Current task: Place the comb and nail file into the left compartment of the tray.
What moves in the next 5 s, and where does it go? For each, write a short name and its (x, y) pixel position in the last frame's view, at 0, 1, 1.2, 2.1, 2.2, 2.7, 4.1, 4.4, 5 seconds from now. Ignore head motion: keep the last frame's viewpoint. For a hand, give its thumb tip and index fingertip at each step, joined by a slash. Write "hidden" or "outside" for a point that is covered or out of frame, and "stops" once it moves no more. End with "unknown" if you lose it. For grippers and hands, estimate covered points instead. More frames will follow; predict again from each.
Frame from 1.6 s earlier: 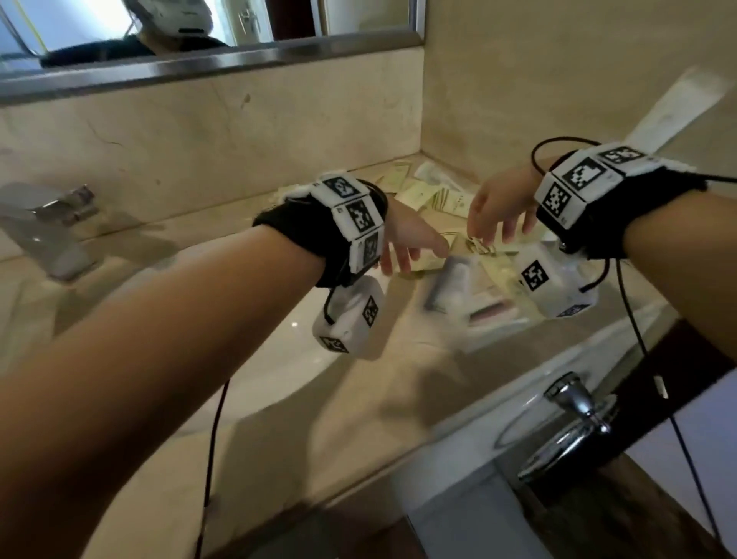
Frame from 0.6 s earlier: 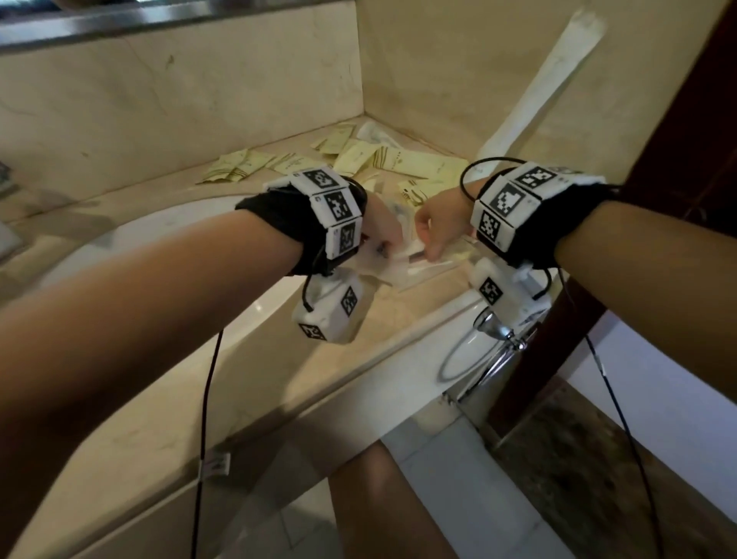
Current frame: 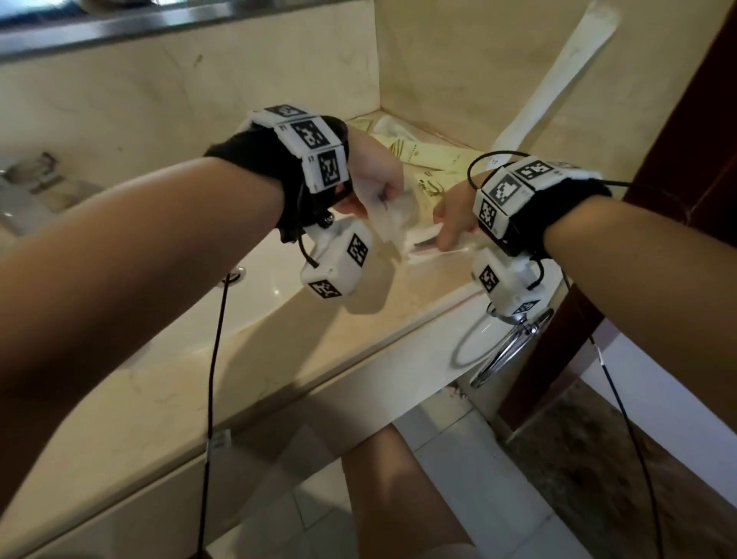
dark comb in translucent wrapper: (391, 217) (41, 170) outside outside outside outside outside outside outside
nail file in translucent wrapper with pink stripe: (431, 246) (123, 173) (42, 194) outside outside outside outside outside outside
left hand: (380, 206)/(377, 210) (10, 173)/outside outside outside outside outside outside outside outside
right hand: (436, 236)/(447, 226) (158, 167)/(153, 166) (78, 174)/(64, 174) outside outside outside outside outside outside

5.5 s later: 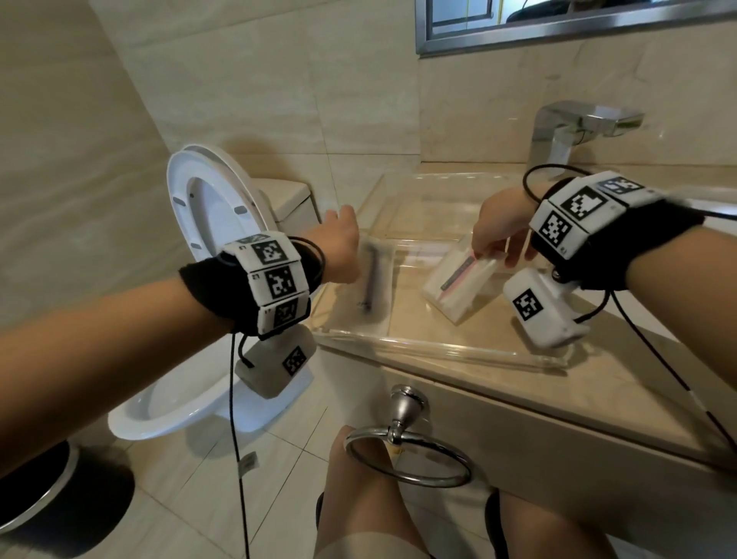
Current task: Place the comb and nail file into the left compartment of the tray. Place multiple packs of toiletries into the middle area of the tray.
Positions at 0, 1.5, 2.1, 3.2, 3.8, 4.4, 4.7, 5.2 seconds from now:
dark comb in translucent wrapper: (370, 282) (370, 302) (364, 291) hidden hidden hidden hidden hidden
nail file in translucent wrapper with pink stripe: (461, 278) (458, 280) (428, 246) (363, 299) (363, 299) (363, 299) (363, 299) hidden
left hand: (350, 268)/(347, 234) (343, 332)/(397, 294) (336, 238)/(366, 245) (355, 242)/(364, 240) (400, 317)/(385, 256) (515, 199)/(504, 174) (602, 160)/(596, 152) outside
right hand: (486, 252)/(495, 258) (484, 252)/(488, 263) (449, 217)/(441, 226) (404, 237)/(392, 246) (458, 232)/(445, 244) (532, 231)/(530, 238) (604, 224)/(607, 230) outside/(736, 250)

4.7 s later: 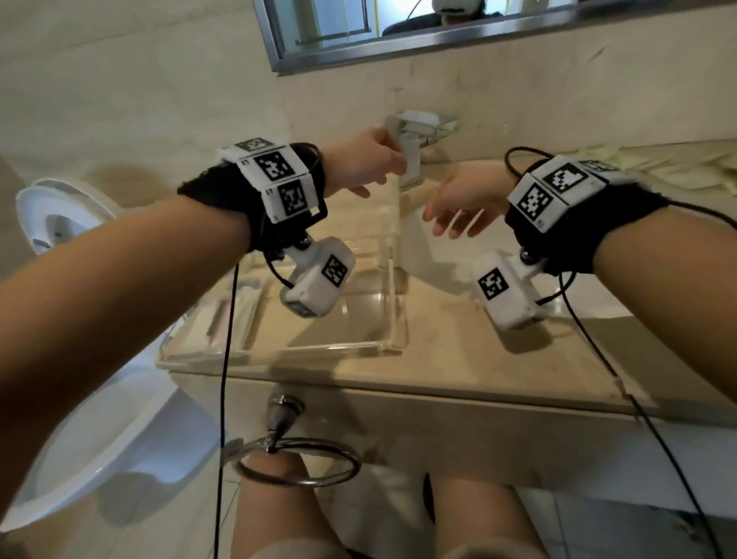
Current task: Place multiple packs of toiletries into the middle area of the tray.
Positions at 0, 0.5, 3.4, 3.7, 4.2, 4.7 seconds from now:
yellow striped toiletry packet: hidden hidden (590, 135) (598, 110) (600, 75) (598, 39)
yellow striped toiletry packet: hidden hidden (603, 150) (607, 136) (612, 127) (607, 104)
left hand: (404, 163)/(404, 156) (549, 132)/(551, 136) (573, 125)/(580, 132) (568, 102)/(573, 104) (570, 58)/(569, 67) (557, 23)/(563, 26)
right hand: (425, 216)/(427, 221) (530, 219)/(522, 225) (631, 140)/(622, 143) (651, 111)/(645, 111) (666, 71)/(651, 74) (669, 37)/(657, 44)

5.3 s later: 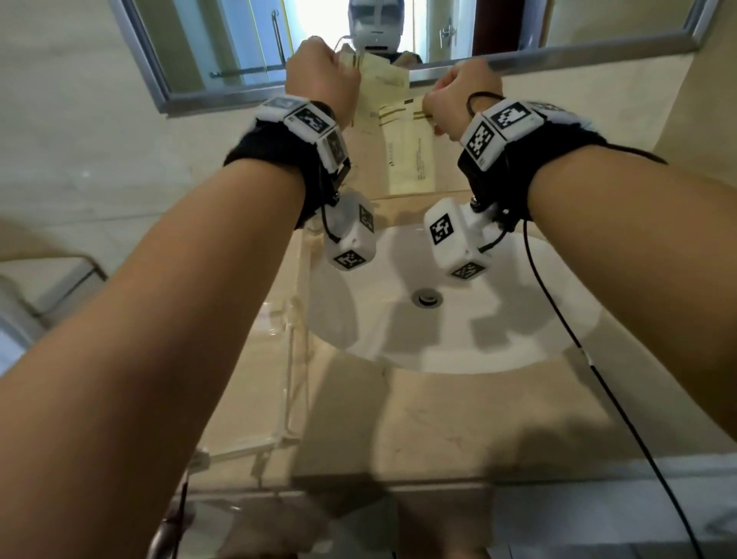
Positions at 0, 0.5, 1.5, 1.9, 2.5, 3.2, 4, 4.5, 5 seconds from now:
yellow striped toiletry packet: (378, 88) (277, 108) (157, 223) (137, 311) (156, 349) (170, 411) (188, 403) (175, 402) (174, 404)
yellow striped toiletry packet: (408, 148) (322, 164) (227, 275) (218, 333) (222, 315) (237, 333) (243, 348) (238, 352) (232, 335)
left hand: (336, 57)/(335, 70) (237, 86)/(233, 91) (134, 182)/(117, 189) (151, 272)/(129, 279) (145, 320)/(143, 316) (112, 391)/(142, 395) (172, 424)/(216, 346) (171, 423)/(191, 365) (168, 424)/(184, 367)
right hand: (426, 95)/(431, 93) (330, 106)/(335, 100) (228, 229)/(227, 230) (239, 290)/(233, 289) (233, 269)/(217, 269) (239, 284)/(224, 297) (253, 314)/(245, 312) (263, 327)/(243, 320) (247, 312)/(238, 310)

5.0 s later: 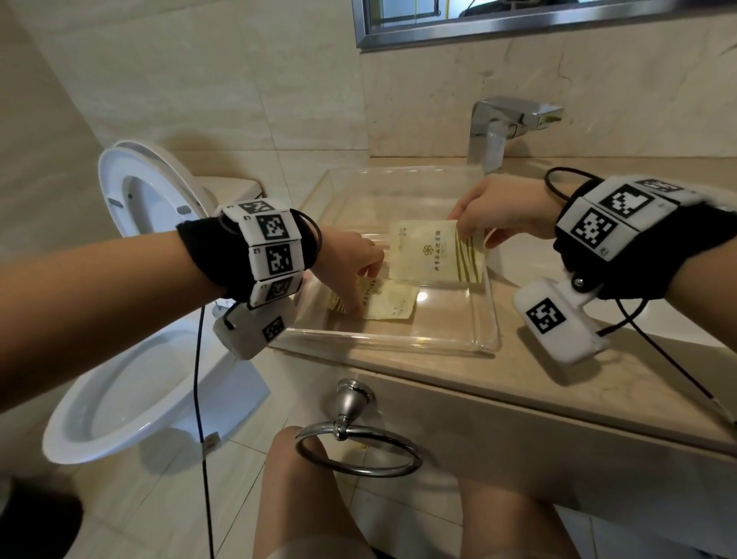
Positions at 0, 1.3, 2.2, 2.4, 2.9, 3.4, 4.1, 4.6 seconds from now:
yellow striped toiletry packet: (378, 300) (368, 298) (364, 295) (367, 294) (367, 295) (401, 275) (358, 289) (358, 290)
yellow striped toiletry packet: (434, 252) (422, 281) (417, 292) (417, 291) (426, 289) (425, 225) (419, 271) (426, 290)
left hand: (368, 315)/(375, 275) (416, 261)/(419, 251) (356, 321)/(383, 258) (358, 319)/(380, 253) (352, 312)/(366, 270) (384, 276)/(389, 256) (349, 259)/(353, 251) (348, 315)/(379, 262)
right hand: (456, 233)/(444, 231) (437, 258)/(433, 255) (429, 319)/(419, 282) (430, 322)/(414, 280) (436, 316)/(419, 280) (425, 255)/(418, 233) (411, 302)/(410, 273) (433, 313)/(413, 258)

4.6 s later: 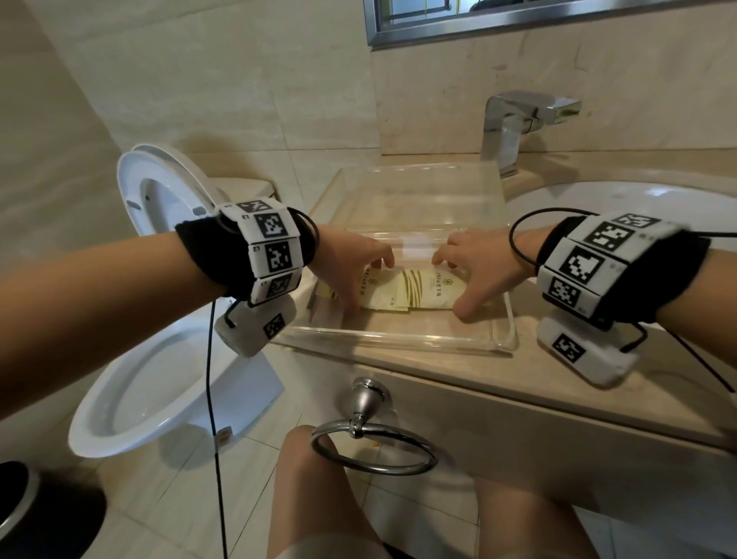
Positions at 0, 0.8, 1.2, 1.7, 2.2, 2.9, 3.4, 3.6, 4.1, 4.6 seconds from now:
left hand: (363, 313)/(393, 261) (366, 308)/(394, 260) (358, 292)/(383, 244) (326, 269)/(343, 243) (337, 300)/(369, 275) (378, 311)/(400, 258) (368, 306)/(390, 258) (362, 304)/(383, 260) (354, 306)/(377, 265) (357, 313)/(381, 260)
right hand: (449, 311)/(427, 256) (454, 314)/(430, 263) (441, 304)/(426, 258) (390, 296)/(378, 259) (394, 297)/(368, 279) (457, 308)/(431, 255) (464, 313)/(434, 260) (467, 314)/(436, 263) (470, 318)/(442, 265) (466, 314)/(440, 256)

